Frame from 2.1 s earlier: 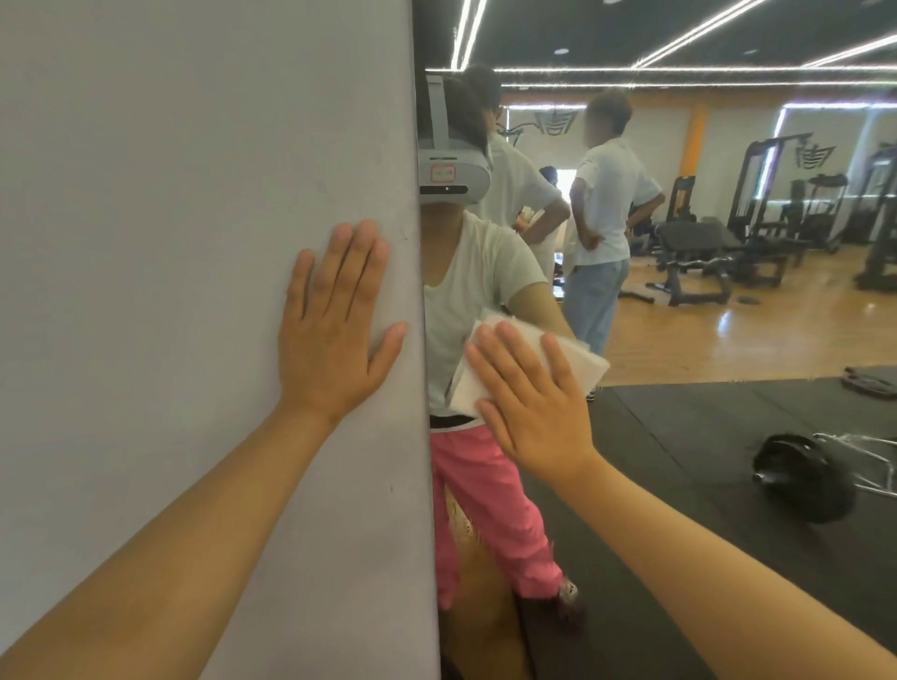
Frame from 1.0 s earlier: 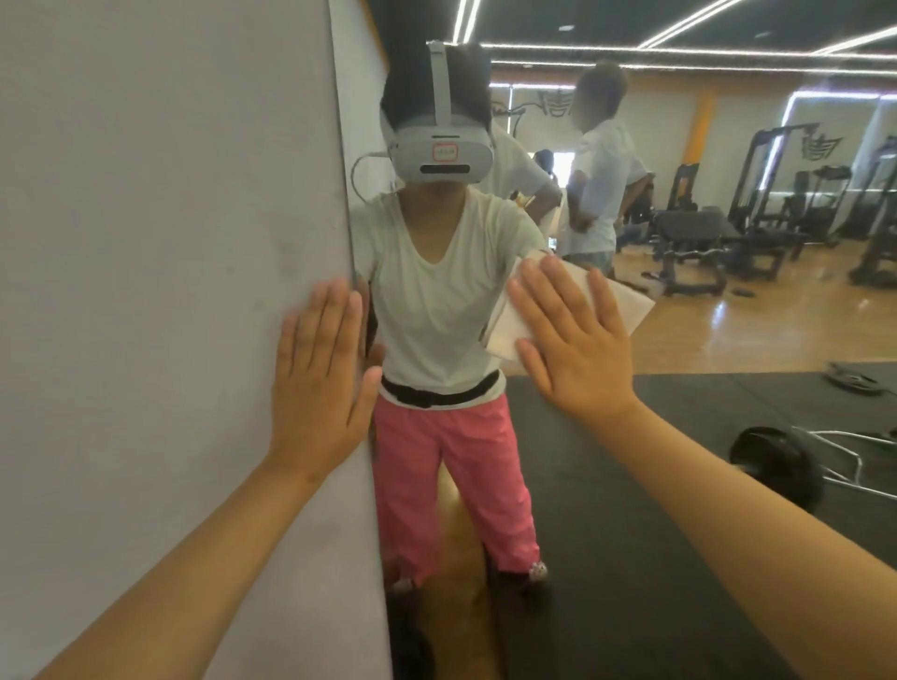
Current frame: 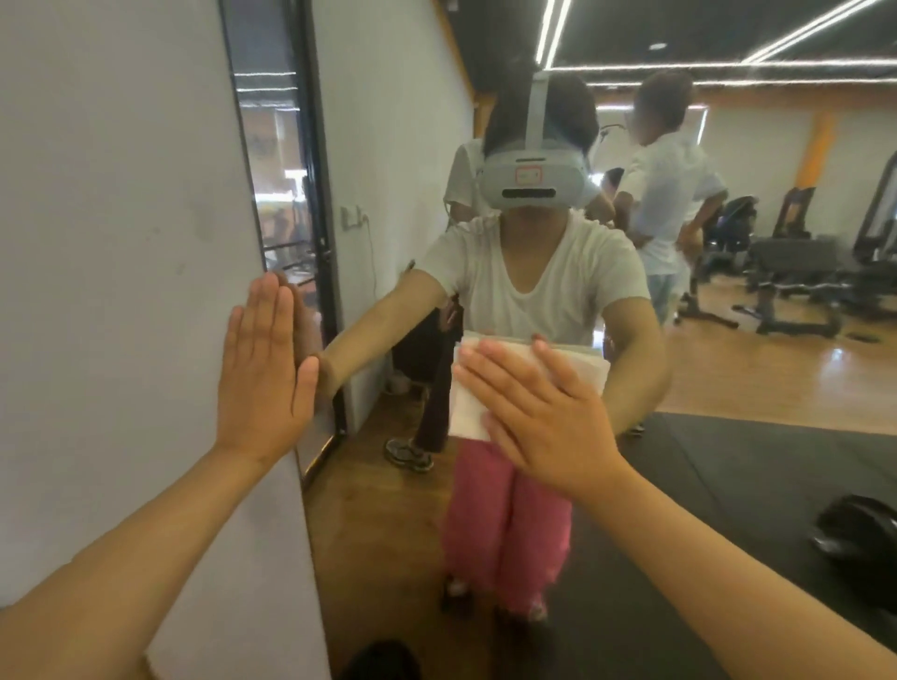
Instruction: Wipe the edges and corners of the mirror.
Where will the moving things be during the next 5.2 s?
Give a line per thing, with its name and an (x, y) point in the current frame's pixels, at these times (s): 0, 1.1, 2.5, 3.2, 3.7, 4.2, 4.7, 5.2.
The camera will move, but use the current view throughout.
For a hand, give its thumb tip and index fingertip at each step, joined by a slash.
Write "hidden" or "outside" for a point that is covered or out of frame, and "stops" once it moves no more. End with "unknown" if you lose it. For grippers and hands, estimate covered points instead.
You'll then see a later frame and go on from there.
folded white paper towel: (526, 391) (548, 465) (619, 460) (645, 416) (647, 286) (610, 330) outside (625, 30)
left hand: (310, 348)/(280, 281) (320, 460)/(278, 413) (459, 497)/(445, 447) (461, 448)/(445, 404) (455, 457)/(435, 411) (454, 458)/(443, 418) (304, 206)/(266, 165) (270, 191)/(233, 141)
right hand: (488, 403)/(460, 351) (502, 484)/(500, 417) (562, 473)/(585, 398) (598, 444)/(611, 330) (593, 271)/(662, 200) (546, 359)/(572, 240) outside (557, 45)/outside

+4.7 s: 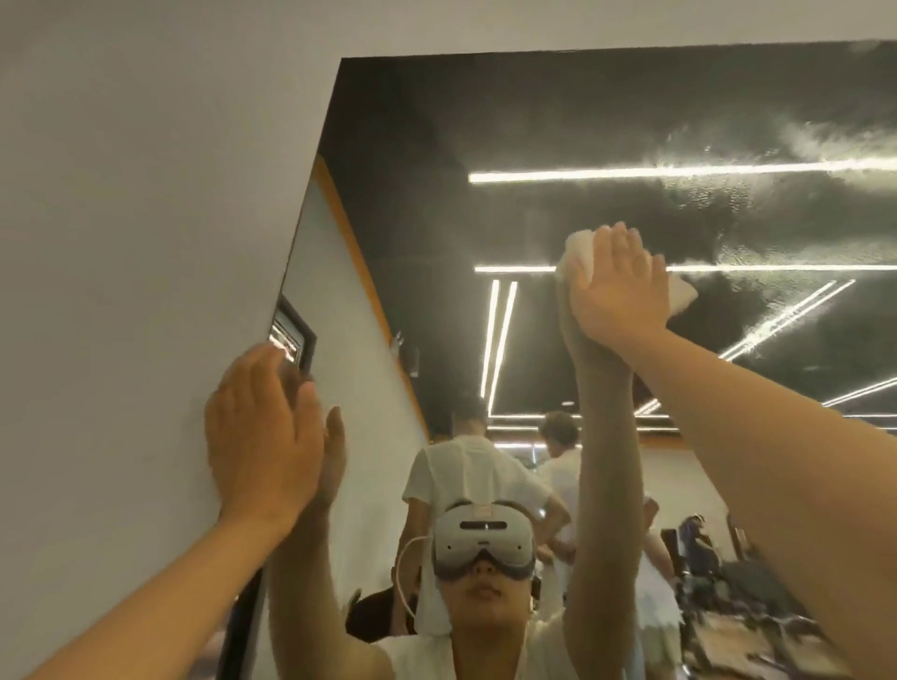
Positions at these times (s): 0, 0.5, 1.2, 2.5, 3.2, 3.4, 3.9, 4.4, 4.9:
folded white paper towel: (622, 280) (526, 292) (506, 486) (735, 590) outside (694, 657) outside outside (524, 534)
left hand: (303, 380)/(279, 360) (276, 374)/(255, 351) outside/(361, 615) outside/(344, 652) outside/(356, 658) outside/(357, 658) outside/(350, 661) outside outside
right hand: (579, 257)/(609, 227) (488, 292)/(487, 246) (443, 519)/(444, 430) (685, 613)/(660, 505) outside outside/(604, 580) outside/(558, 632) outside (463, 551)/(470, 471)

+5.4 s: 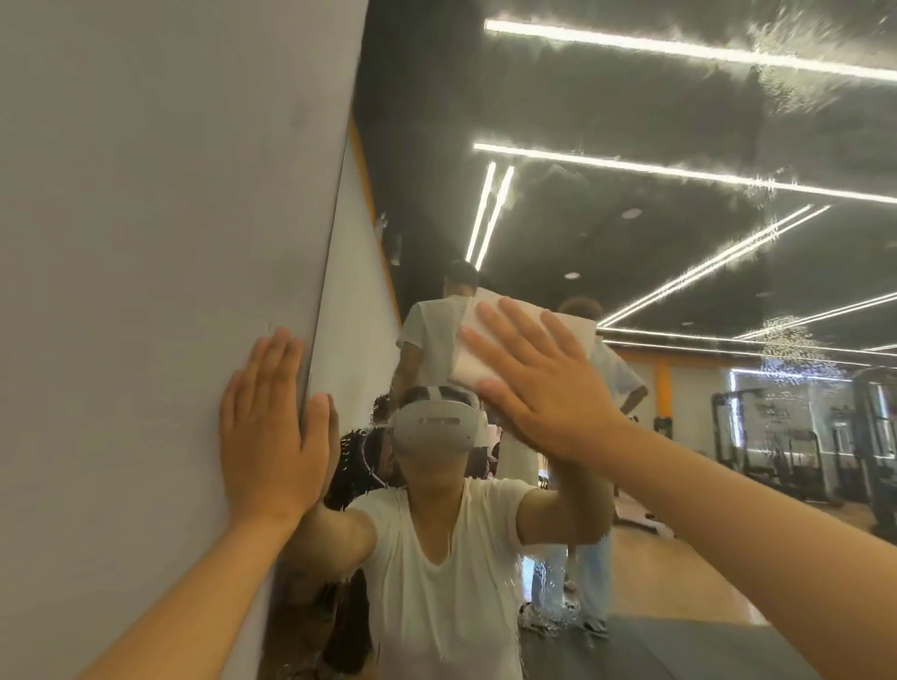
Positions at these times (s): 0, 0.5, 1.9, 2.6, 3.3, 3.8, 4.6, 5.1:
folded white paper towel: (521, 349) (566, 190) (650, 199) (726, 353) (717, 408) (565, 382) (376, 375) (353, 415)
left hand: (315, 388)/(291, 334) (315, 390)/(295, 334) (314, 387)/(293, 334) (311, 388)/(287, 333) (309, 387)/(286, 336) (307, 389)/(285, 334) (271, 469)/(271, 399) (272, 465)/(269, 399)
right hand: (481, 381)/(465, 329) (526, 176)/(542, 139) (619, 192)/(632, 153) (698, 330)/(728, 295) (679, 394)/(720, 343) (522, 365)/(566, 321) (324, 369)/(365, 314) (302, 416)/(332, 355)

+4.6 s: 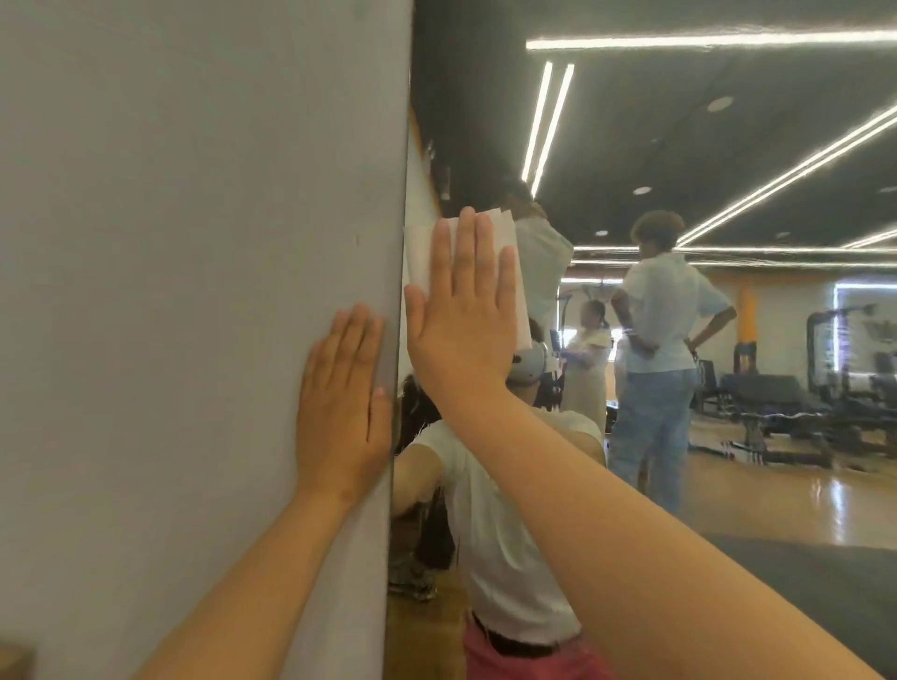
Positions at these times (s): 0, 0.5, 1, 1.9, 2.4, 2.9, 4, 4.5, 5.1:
folded white paper towel: (468, 283) (449, 325) (486, 363) (437, 468) (457, 511) (533, 308) (633, 313) (656, 467) (708, 354)
left hand: (377, 380)/(368, 314) (377, 376)/(367, 314) (389, 375)/(367, 315) (345, 444)/(323, 381) (341, 443)/(324, 380) (341, 444)/(323, 381) (406, 426)/(379, 362) stops
right hand: (416, 279)/(452, 219) (401, 327)/(423, 265) (441, 381)/(453, 312) (387, 501)/(372, 432) (421, 554)/(385, 493) (488, 352)/(470, 285) (592, 352)/(569, 289) (606, 502)/(582, 431) (662, 388)/(643, 319)

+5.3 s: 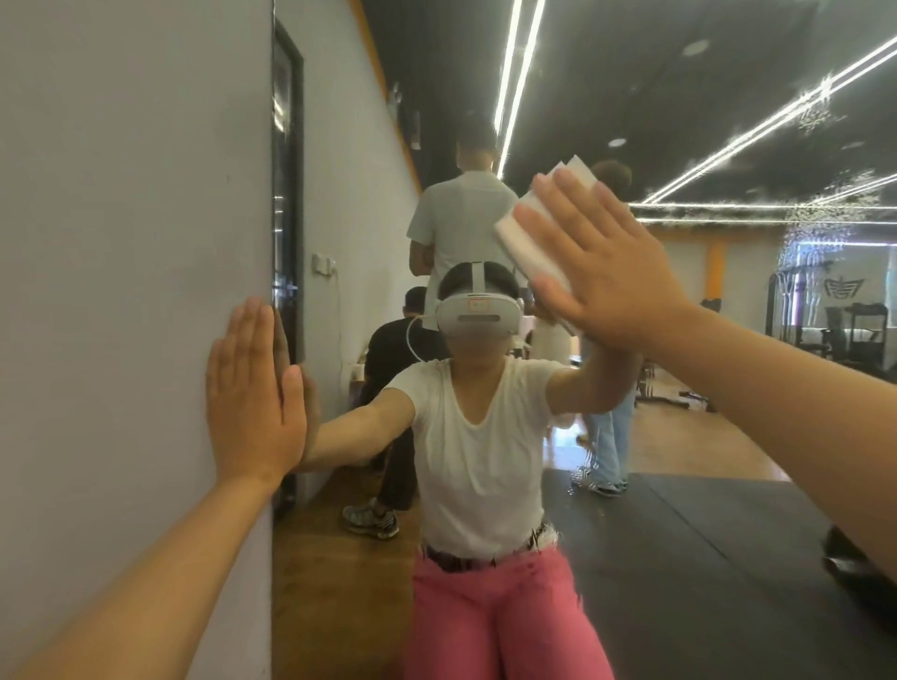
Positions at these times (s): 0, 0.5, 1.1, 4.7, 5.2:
folded white paper towel: (572, 234) (573, 368) (607, 323) (785, 304) (699, 386)
left hand: (290, 361)/(258, 305) (288, 362)/(256, 305) (288, 363)/(256, 305) (300, 342)/(269, 304) unknown
right hand: (536, 264)/(529, 194) (518, 404)/(508, 335) (567, 359)/(541, 299) (736, 297)/(769, 237) unknown

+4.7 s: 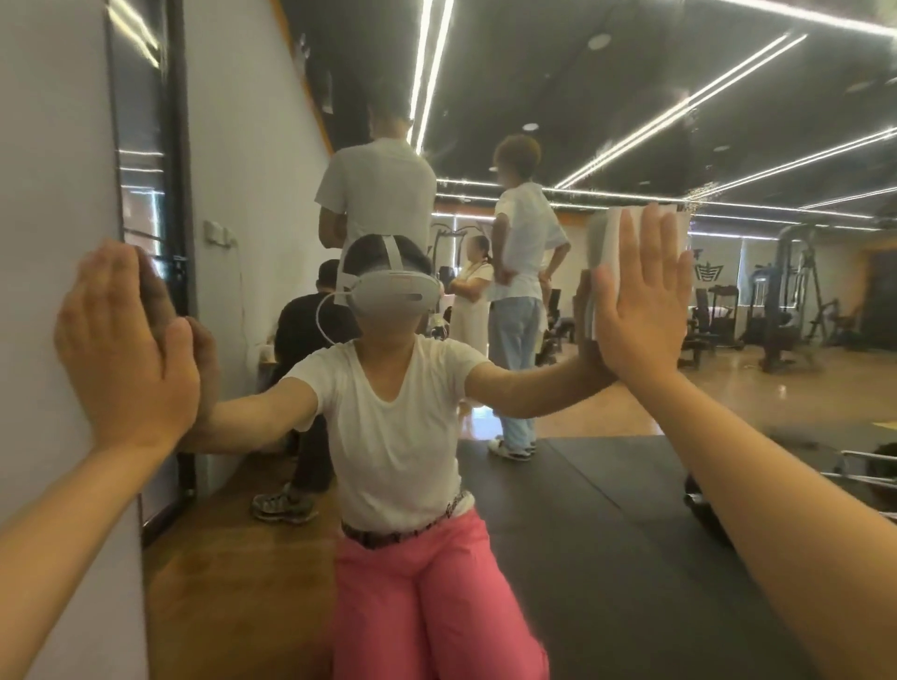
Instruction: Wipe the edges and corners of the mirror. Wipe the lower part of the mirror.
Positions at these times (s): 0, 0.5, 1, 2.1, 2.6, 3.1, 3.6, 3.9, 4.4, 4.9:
folded white paper towel: (645, 275) (575, 350) (504, 426) (198, 498) (220, 613) (270, 583) (307, 487) (338, 602) (398, 492) (404, 525)

